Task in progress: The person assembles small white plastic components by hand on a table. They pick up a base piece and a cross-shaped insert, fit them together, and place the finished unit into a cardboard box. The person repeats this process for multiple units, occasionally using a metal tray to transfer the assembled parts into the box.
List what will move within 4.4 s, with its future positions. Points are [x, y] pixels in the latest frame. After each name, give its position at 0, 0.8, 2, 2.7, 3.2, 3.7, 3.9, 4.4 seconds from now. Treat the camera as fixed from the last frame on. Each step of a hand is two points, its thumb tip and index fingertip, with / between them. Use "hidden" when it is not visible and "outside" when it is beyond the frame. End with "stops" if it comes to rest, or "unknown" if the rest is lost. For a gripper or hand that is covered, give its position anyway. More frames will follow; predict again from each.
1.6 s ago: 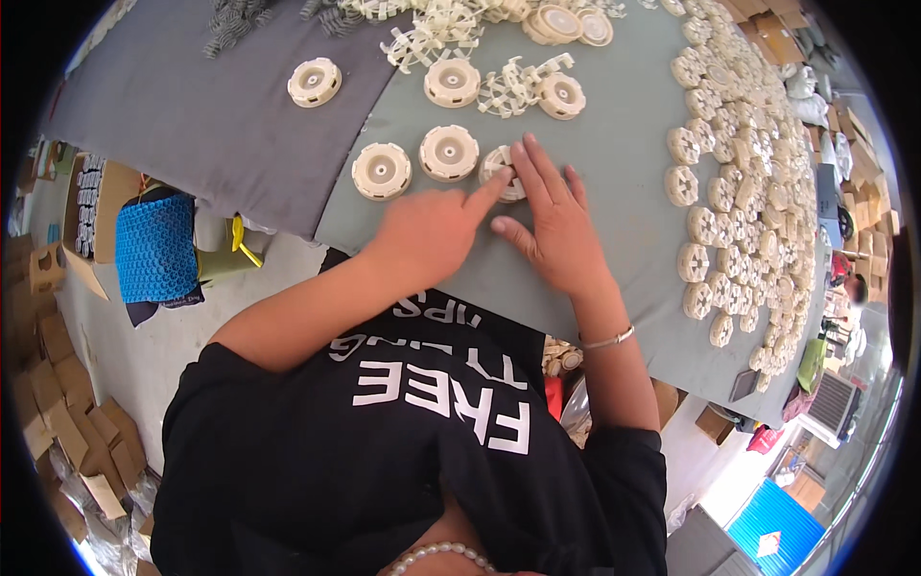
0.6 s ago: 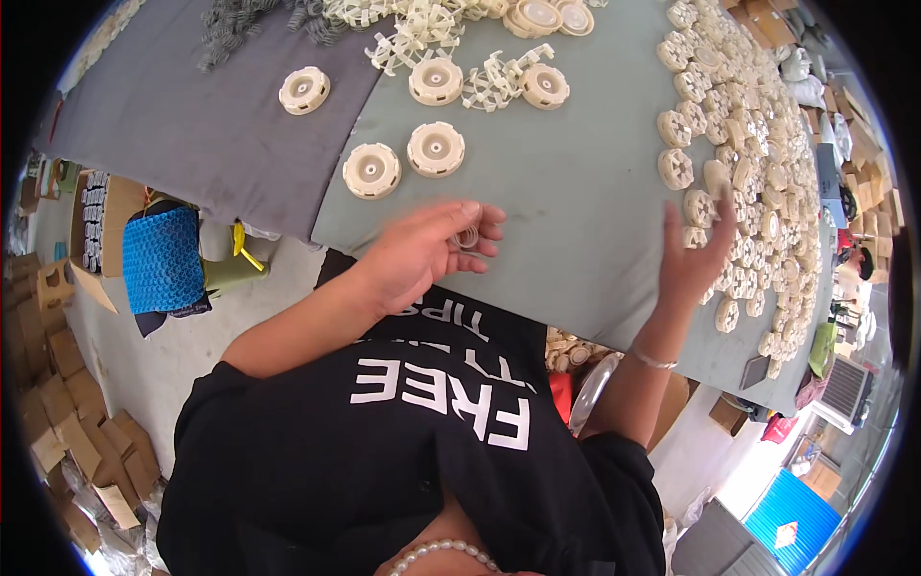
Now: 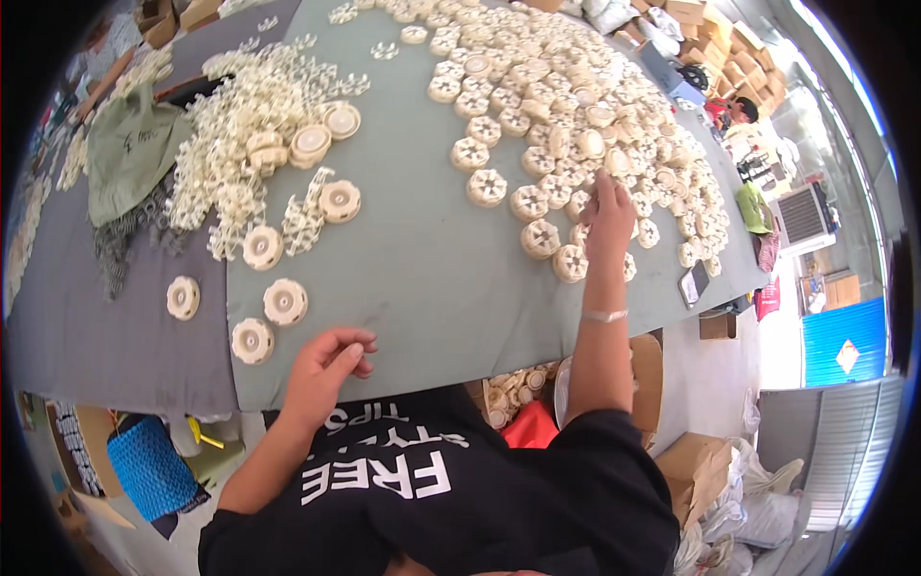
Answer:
white round base with cross insert: hidden [612, 129] [234, 448] [388, 339] hidden hidden hidden hidden
white round plastic base: [285, 301] [285, 301] [285, 301] [285, 301] [315, 294] [320, 308] [320, 297] [331, 316]
left hand: [358, 349]/[370, 340] [380, 352]/[384, 345] [215, 464]/[177, 421] [314, 411]/[285, 362] [335, 315]/[319, 267] [342, 339]/[338, 265] [338, 339]/[335, 264] [338, 346]/[348, 314]
right hand: [602, 173]/[595, 190] [603, 146]/[611, 155] [279, 469]/[269, 427] [415, 331]/[407, 338] [403, 285]/[403, 268] [347, 322]/[329, 301] [363, 262]/[348, 234] [401, 244]/[391, 208]

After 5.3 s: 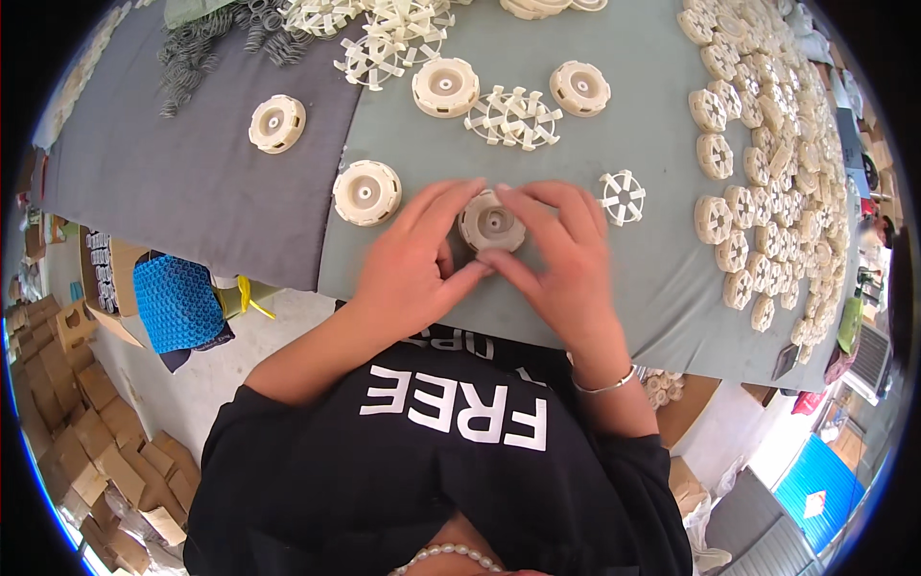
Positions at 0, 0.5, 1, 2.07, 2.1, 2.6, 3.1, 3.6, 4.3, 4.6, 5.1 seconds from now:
white round plastic base: [580, 88] [580, 88] [580, 88] [556, 235] [556, 235] [536, 277] stops
white round plastic base: hidden hidden hidden outside outside outside [579, 106] [576, 192] stops
white round plastic base: outside outside outside outside outside outside outside [593, 29] [566, 50] stops
white round plastic base: hidden hidden hidden outside outside outside outside outside outside [539, 113] [546, 111]
white round plastic base: hidden hidden hidden outside outside outside outside outside outside [589, 121] [611, 147]
white cross-shaped insert: [622, 197] [619, 194] [493, 221] hidden hidden hidden hidden hidden hidden hidden hidden
bunch of metal springs: hidden hidden hidden [297, 19] [300, 16] [270, 46] [279, 59] [270, 60] [283, 54] [283, 56] [271, 64]
left hand: [486, 271]/[480, 190] [496, 249]/[501, 194] [481, 230]/[488, 174] [309, 32]/[287, 10] [313, 28]/[293, 5] [269, 15]/[271, 9] [270, 28]/[282, 18] [266, 24]/[278, 23] [280, 25]/[292, 24] [280, 24]/[292, 24] [275, 25]/[282, 22]
right hand: [496, 253]/[506, 205] [619, 226]/[635, 171] [513, 254]/[511, 193] [564, 262]/[567, 206] [562, 265]/[565, 208] [535, 40]/[553, 1] [587, 121]/[592, 103] [599, 57]/[603, 22] outside [607, 112]/[602, 92] [513, 39]/[508, 4]

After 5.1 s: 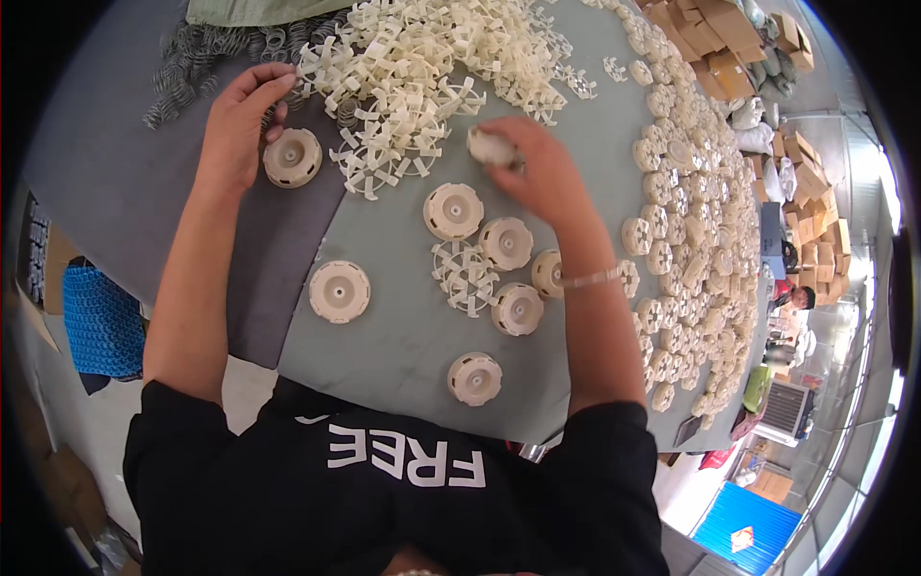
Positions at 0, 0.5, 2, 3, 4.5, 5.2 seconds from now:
white round plastic base: [292, 157] [310, 168] [375, 249] stops
white round plastic base: [453, 210] [453, 210] [453, 210] [453, 210] [453, 210] [455, 283]
white round plastic base: [492, 145] [459, 203] stops
bunch of metal springs: [269, 115] hidden [465, 400] [509, 390] [458, 398] [424, 268]
left hand: [288, 75]/[294, 71] [301, 145]/[297, 142] [487, 360]/[505, 359] [491, 391]/[501, 368] [481, 372]/[495, 381] [451, 297]/[450, 238]
right hand: [493, 159]/[499, 123] [478, 185]/[485, 159] [477, 413]/[499, 387] [519, 406]/[540, 377] [502, 394]/[507, 369] [548, 266]/[562, 251]

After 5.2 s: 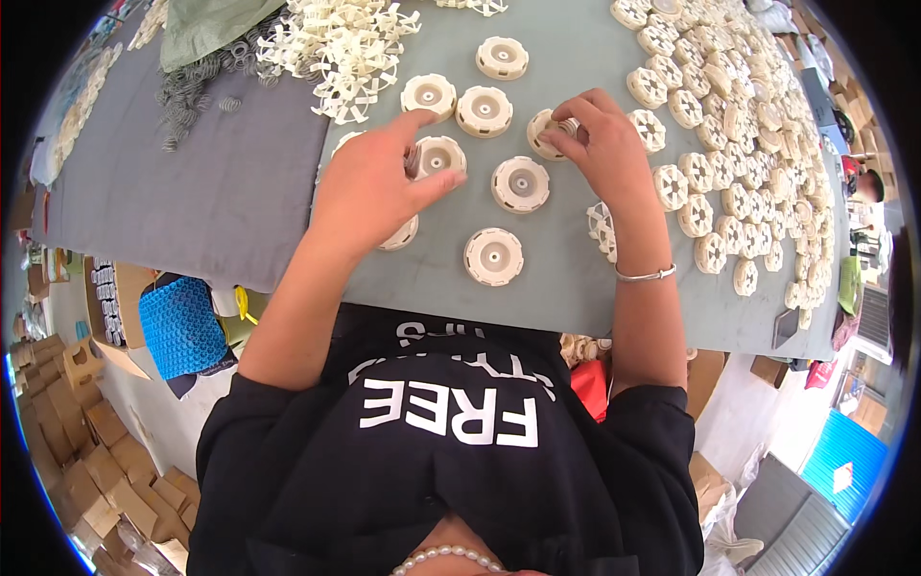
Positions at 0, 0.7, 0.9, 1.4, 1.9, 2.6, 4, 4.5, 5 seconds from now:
white round plastic base: [520, 184] [520, 184] [520, 184] [520, 184] [520, 184] [520, 184] [513, 255] [507, 269] [506, 271]
white cross-shaped insert: hidden hidden hidden [631, 243] [649, 242] [521, 266] hidden hidden hidden
white cross-shaped insert: hidden hidden hidden hidden hidden hidden [620, 241] [598, 233] [627, 261]
white cross-shaped insert: hidden hidden hidden [605, 238] [605, 238] [605, 238] [602, 242] [553, 221] [553, 221]
bunch of metal springs: [412, 161] [459, 296] [414, 269] hidden hidden [459, 275] hidden hidden hidden
left hand: [444, 180]/[431, 130] [475, 288]/[516, 231] [441, 273]/[466, 252] [494, 297]/[488, 222] [491, 299]/[496, 231] [504, 288]/[488, 236] [507, 289]/[512, 223] [499, 305]/[510, 235] [495, 307]/[508, 234]
right hand: [550, 133]/[562, 115] [507, 294]/[503, 252] [528, 270]/[532, 240] [616, 261]/[643, 229] [653, 246]/[666, 245] [521, 301]/[532, 242] [640, 234]/[636, 228] [607, 256]/[627, 225] [595, 268]/[622, 230]

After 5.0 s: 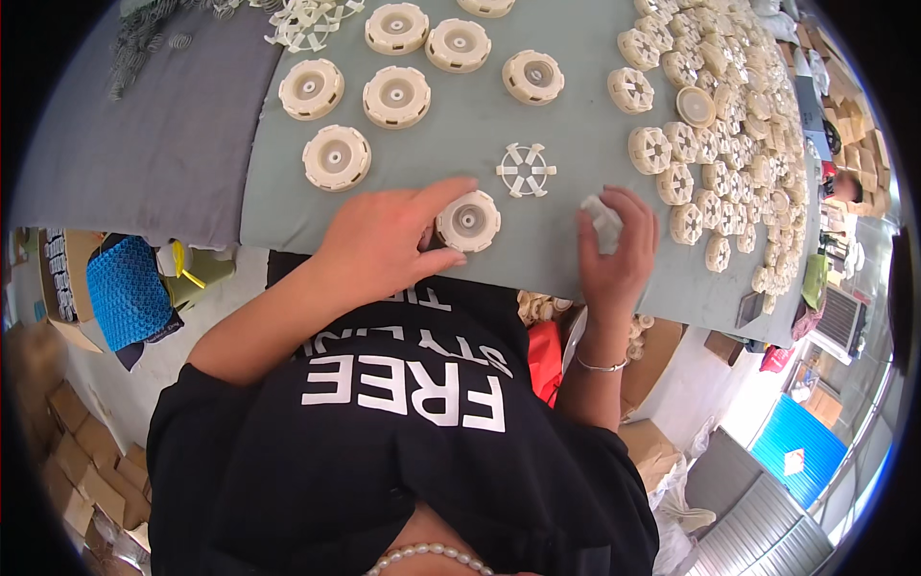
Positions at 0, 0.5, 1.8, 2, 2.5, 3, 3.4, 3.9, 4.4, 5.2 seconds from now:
white round plastic base: [532, 76] [532, 76] [541, 77] [540, 89] [475, 203] [476, 203] [473, 202] [475, 198] hidden hidden
white cross-shaped insert: [525, 170] [525, 170] [558, 128] [557, 161] [540, 254] [563, 224] [529, 212] [475, 197] hidden hidden
bunch of metal springs: hidden hidden hidden hidden [436, 220] [437, 220] [424, 219] [405, 218] [384, 217] [419, 67]
left hand: [452, 261]/[472, 181] [453, 257]/[479, 194] [536, 111]/[548, 61] [539, 117]/[550, 69] [470, 235]/[484, 176] [474, 237]/[483, 184] [469, 210]/[455, 170] [460, 214]/[472, 167] [358, 128]/[437, 146] [411, 76]/[432, 64]
right hand: [564, 226]/[598, 189] [576, 251]/[604, 197] [550, 164]/[562, 136] [555, 190]/[561, 172] [563, 249]/[563, 241] [559, 253]/[578, 198] [524, 249]/[548, 185] [482, 234]/[493, 178] [401, 238]/[396, 190] [516, 22]/[530, 2]

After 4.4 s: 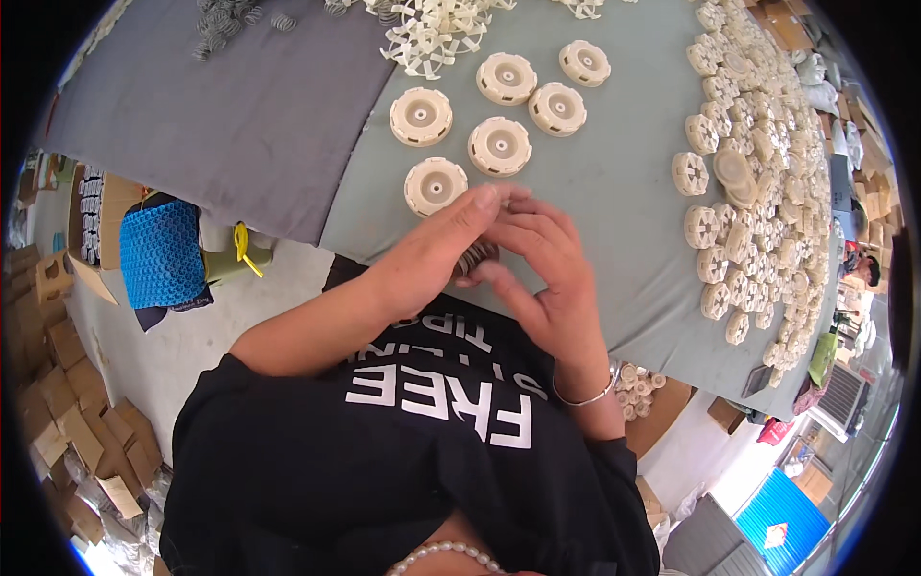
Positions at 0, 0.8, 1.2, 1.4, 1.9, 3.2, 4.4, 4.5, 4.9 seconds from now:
bunch of metal springs: [476, 256] [533, 128] [524, 90] [528, 93] [529, 90] [509, 152] hidden hidden hidden
bunch of metal springs: hidden hidden hidden hidden hidden hidden [298, 11] [298, 6] [516, 101]
left hand: [476, 173]/[527, 200] [527, 136]/[542, 126] [514, 111]/[520, 75] [513, 101]/[513, 92] [520, 108]/[516, 87] [334, 17]/outside [312, 9]/[290, 10] [303, 8]/[283, 5] [515, 121]/[522, 91]
right hand: [486, 277]/[493, 235] [612, 99]/[627, 83] [564, 86]/[565, 78] [536, 106]/[540, 81] [542, 104]/[545, 90] [514, 174]/[512, 147] [662, 180]/[647, 196] [656, 181]/[649, 191] [547, 139]/[543, 104]

